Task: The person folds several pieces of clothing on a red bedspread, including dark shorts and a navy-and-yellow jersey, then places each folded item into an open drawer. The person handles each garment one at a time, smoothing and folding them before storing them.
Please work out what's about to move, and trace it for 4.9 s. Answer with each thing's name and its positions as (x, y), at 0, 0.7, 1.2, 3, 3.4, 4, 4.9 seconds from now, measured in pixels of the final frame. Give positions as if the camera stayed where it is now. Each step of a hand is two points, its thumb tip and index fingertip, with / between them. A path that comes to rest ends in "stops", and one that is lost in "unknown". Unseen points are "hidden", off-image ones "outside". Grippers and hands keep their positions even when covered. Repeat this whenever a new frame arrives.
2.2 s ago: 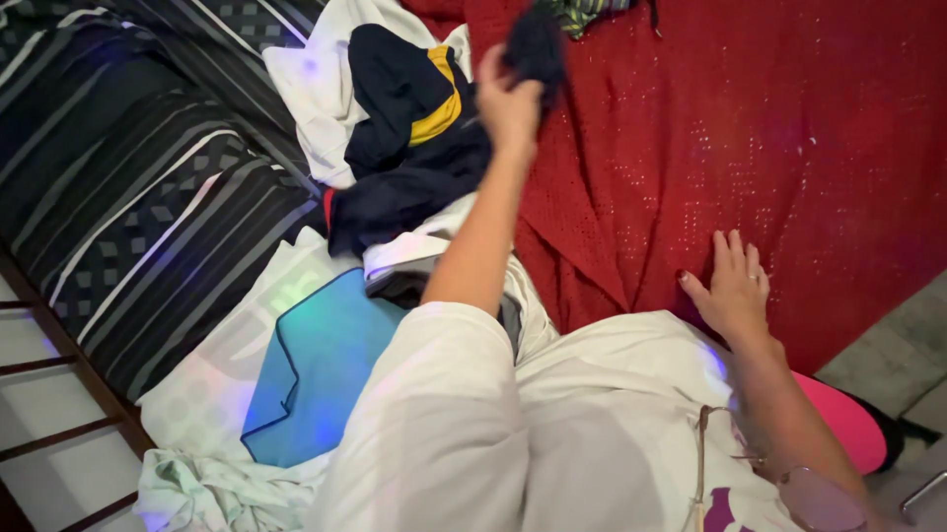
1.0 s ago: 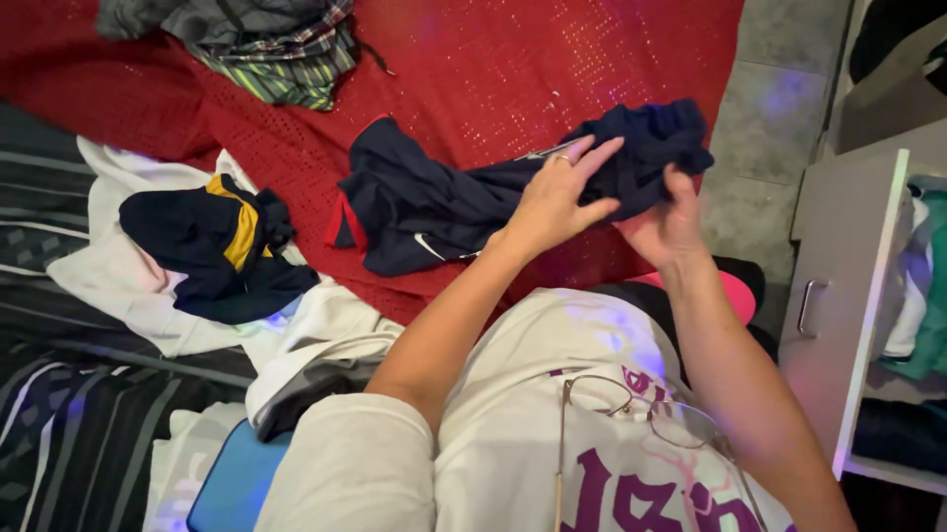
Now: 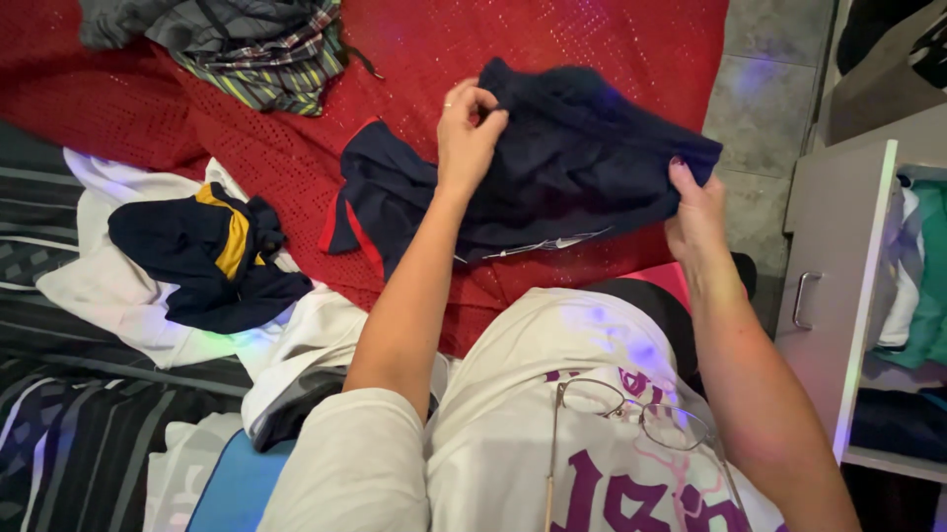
navy Paris football shorts: (525, 180) (517, 187) (559, 133) outside (566, 84) (564, 92) (558, 113)
left hand: (501, 116)/(495, 109) (507, 111)/(481, 115) (529, 20)/outside outside (403, 115)/(392, 113) (420, 130)/(397, 125) (472, 124)/(471, 100)
right hand: (670, 161)/(674, 149) (647, 187)/(679, 160) (729, 114)/(740, 102) unknown

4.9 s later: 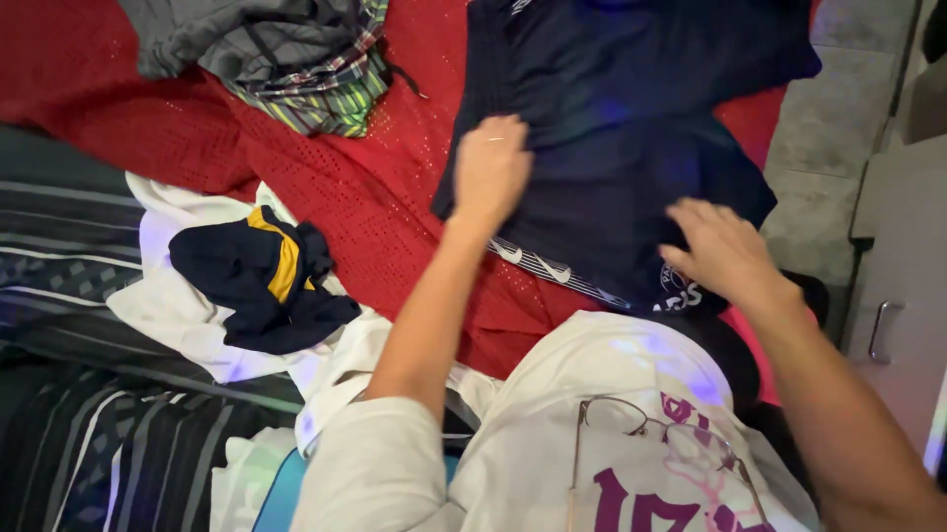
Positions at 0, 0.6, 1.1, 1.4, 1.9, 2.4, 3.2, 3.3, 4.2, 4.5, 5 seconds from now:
navy Paris football shorts: (614, 140) (625, 125) (625, 125) (625, 125) (637, 127) (645, 117) (666, 121) (667, 118) (618, 145) (605, 146) (599, 160)
left hand: (521, 153)/(522, 128) (602, 189)/(584, 143) (596, 181)/(569, 133) (528, 136)/(492, 108) (544, 106)/(523, 104) (515, 119)/(543, 112) (540, 132)/(582, 128) (543, 130)/(587, 126) (490, 137)/(465, 103) (460, 145)/(441, 128) (449, 130)/(417, 107)
right hand: (665, 251)/(672, 212) (623, 210)/(645, 158) (621, 207)/(647, 157) (622, 209)/(646, 158) (622, 208)/(646, 159) (623, 206)/(646, 158) (644, 156)/(634, 141) (652, 171)/(647, 116) (666, 173)/(674, 154) (654, 192)/(653, 201) (685, 160)/(693, 150)

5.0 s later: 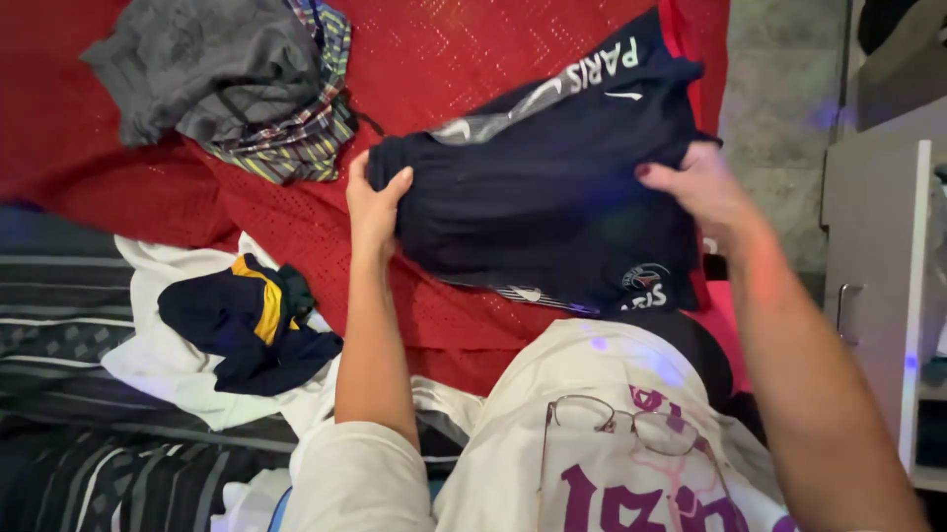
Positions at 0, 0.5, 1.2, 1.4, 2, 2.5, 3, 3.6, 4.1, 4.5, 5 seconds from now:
navy Paris football shorts: (547, 185) (605, 75) (595, 170) (619, 35) (532, 144) (535, 136) (526, 135) (527, 126) (533, 131) (535, 143) (526, 131)
left hand: (409, 170)/(377, 152) (341, 12)/outside (370, 72)/(376, 44) outside (367, 215)/(370, 201) (392, 130)/(383, 114) (391, 106)/(388, 91) (376, 98)/(373, 88) (396, 106)/(391, 108) (437, 197)/(440, 210) (398, 165)/(401, 164)
right hand: (628, 176)/(635, 167) outside (802, 105)/(791, 4) outside (641, 251)/(631, 234) (703, 147)/(699, 134) (687, 47)/(694, 30) (673, 10)/outside (654, 29)/(665, 17) (672, 139)/(681, 143) (655, 154)/(654, 153)

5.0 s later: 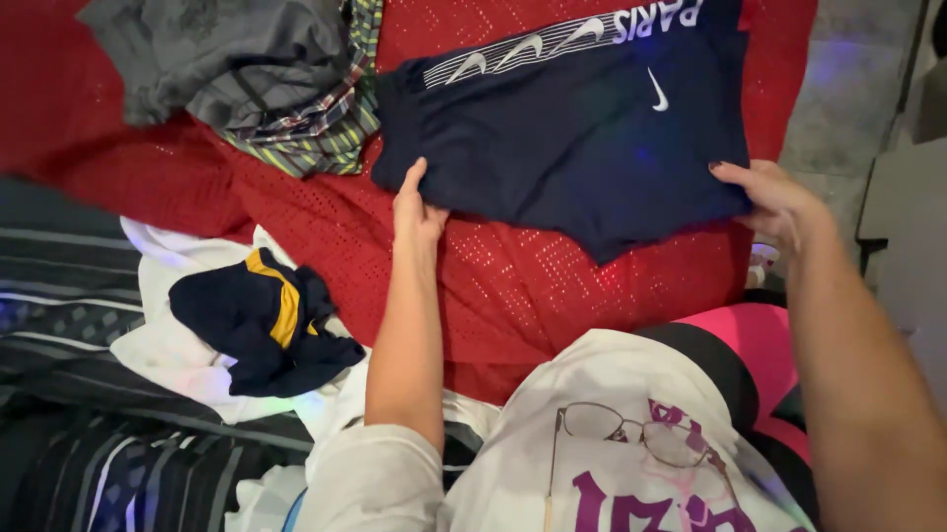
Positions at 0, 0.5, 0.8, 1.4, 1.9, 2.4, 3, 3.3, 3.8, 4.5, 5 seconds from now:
navy Paris football shorts: (570, 133) (626, 217) (588, 197) (562, 193) (568, 200) (570, 202) (576, 199) (579, 200) (583, 200) (577, 199) (607, 203)
left hand: (424, 160)/(427, 156) (349, 172)/(352, 160) (399, 138)/(393, 139) (591, 194)/(580, 197) (500, 215)/(495, 209) (433, 201)/(404, 200) (419, 195)/(414, 192) (433, 196)/(420, 187) (407, 206)/(410, 214) (431, 204)/(417, 165) (501, 225)/(475, 164)
right hand: (710, 170)/(707, 166) (863, 214)/(870, 194) (766, 170)/(767, 155) (704, 181)/(718, 171) (732, 213)/(758, 202) (703, 213)/(715, 203) (643, 235)/(662, 189) (574, 280)/(581, 224) (589, 272)/(581, 225) (565, 264)/(585, 214) (503, 210)/(507, 171)

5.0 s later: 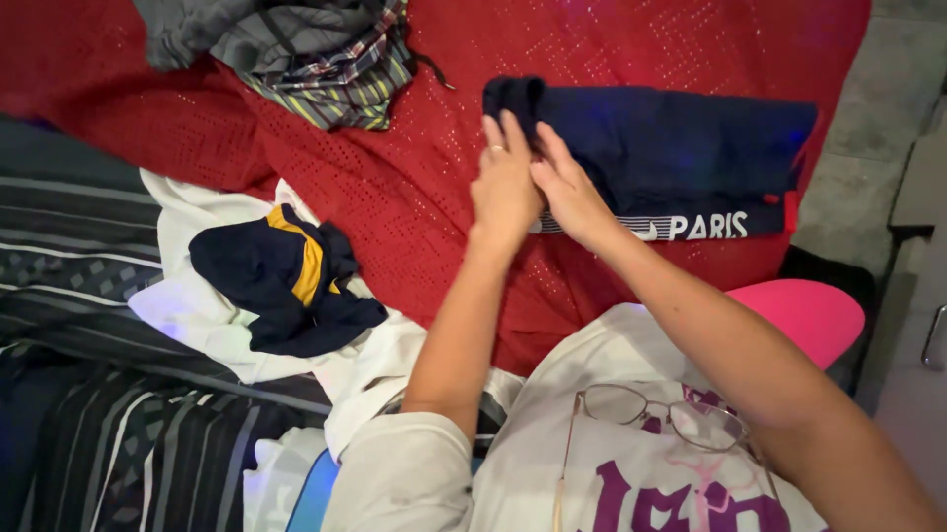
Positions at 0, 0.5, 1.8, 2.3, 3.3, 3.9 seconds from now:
navy Paris football shorts: (644, 160) (649, 158) (672, 157) (689, 159) (692, 159) (721, 160)
left hand: (529, 184)/(505, 119) (514, 165)/(492, 142) (570, 137)/(563, 114) (605, 139)/(612, 108) (607, 176)/(568, 136) (661, 179)/(647, 142)
right hand: (535, 165)/(539, 126) (546, 177)/(543, 140) (588, 149)/(583, 139) (611, 161)/(626, 139) (607, 199)/(643, 149) (697, 148)/(704, 157)

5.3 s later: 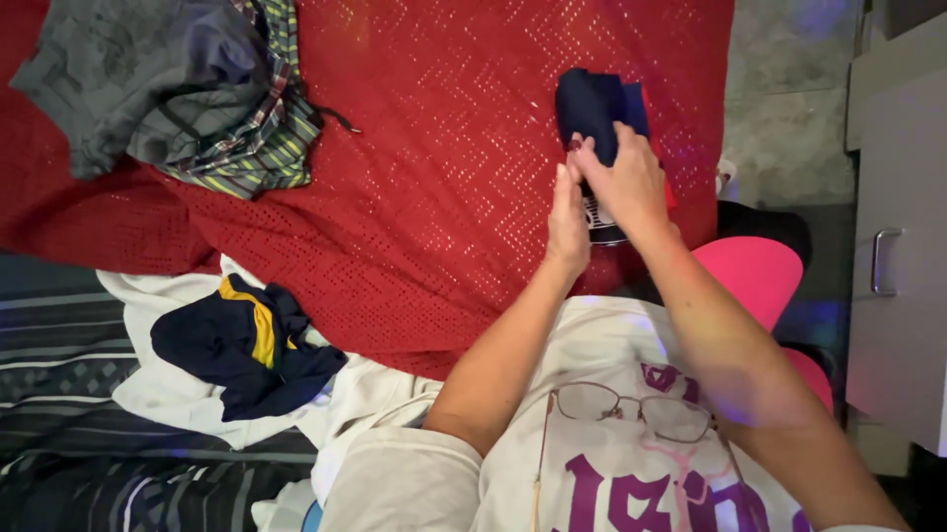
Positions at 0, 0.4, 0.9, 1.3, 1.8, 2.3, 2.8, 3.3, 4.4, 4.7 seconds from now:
navy Paris football shorts: (607, 151) (624, 147) (654, 153) (652, 157) (826, 160) outside outside outside outside outside
left hand: (567, 162)/(584, 138) (573, 158)/(581, 127) (659, 143)/(620, 128) (680, 131)/(650, 124) (883, 141)/(849, 119) outside outside outside outside outside
right hand: (580, 140)/(614, 127) (627, 136)/(647, 111) (678, 147)/(691, 113) (674, 159)/(687, 123) (842, 187)/(837, 158) outside outside outside outside outside

